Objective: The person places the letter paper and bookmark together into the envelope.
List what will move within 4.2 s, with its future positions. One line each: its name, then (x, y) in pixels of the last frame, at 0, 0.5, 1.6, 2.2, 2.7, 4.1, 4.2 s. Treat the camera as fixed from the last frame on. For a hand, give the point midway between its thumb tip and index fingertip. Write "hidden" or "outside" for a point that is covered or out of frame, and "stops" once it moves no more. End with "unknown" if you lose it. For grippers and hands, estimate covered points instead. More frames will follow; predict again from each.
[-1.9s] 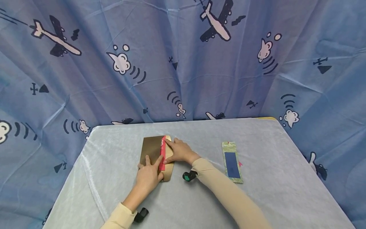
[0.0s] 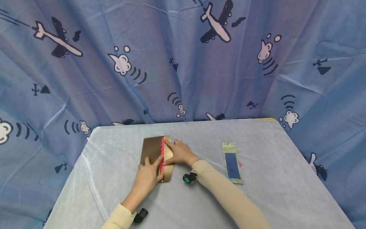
right hand: (170, 151) (169, 151) (168, 152) (168, 152) (168, 152) (207, 149) (211, 150)

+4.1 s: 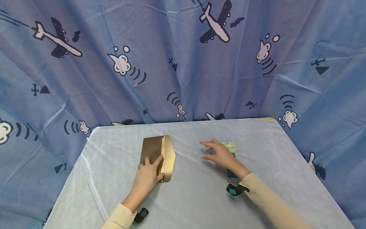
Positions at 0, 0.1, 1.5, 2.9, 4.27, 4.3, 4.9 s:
blue bookmark in green packaging: (232, 163) (232, 163) (231, 162) (232, 160) (232, 157) (232, 157) (231, 153)
right hand: (206, 149) (211, 149) (233, 154) (233, 152) (234, 149) (234, 149) (233, 143)

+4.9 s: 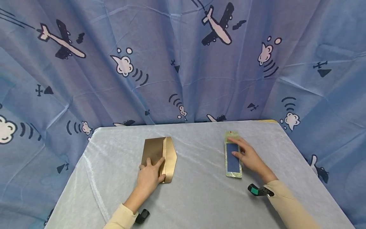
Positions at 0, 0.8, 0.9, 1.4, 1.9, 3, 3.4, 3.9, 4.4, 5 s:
blue bookmark in green packaging: (233, 155) (228, 147) (227, 146) (221, 147) (211, 148) (192, 151) (185, 152) (179, 154) (174, 155) (171, 155)
right hand: (235, 145) (232, 138) (230, 138) (224, 139) (214, 140) (195, 144) (188, 144) (182, 145) (177, 146) (176, 147)

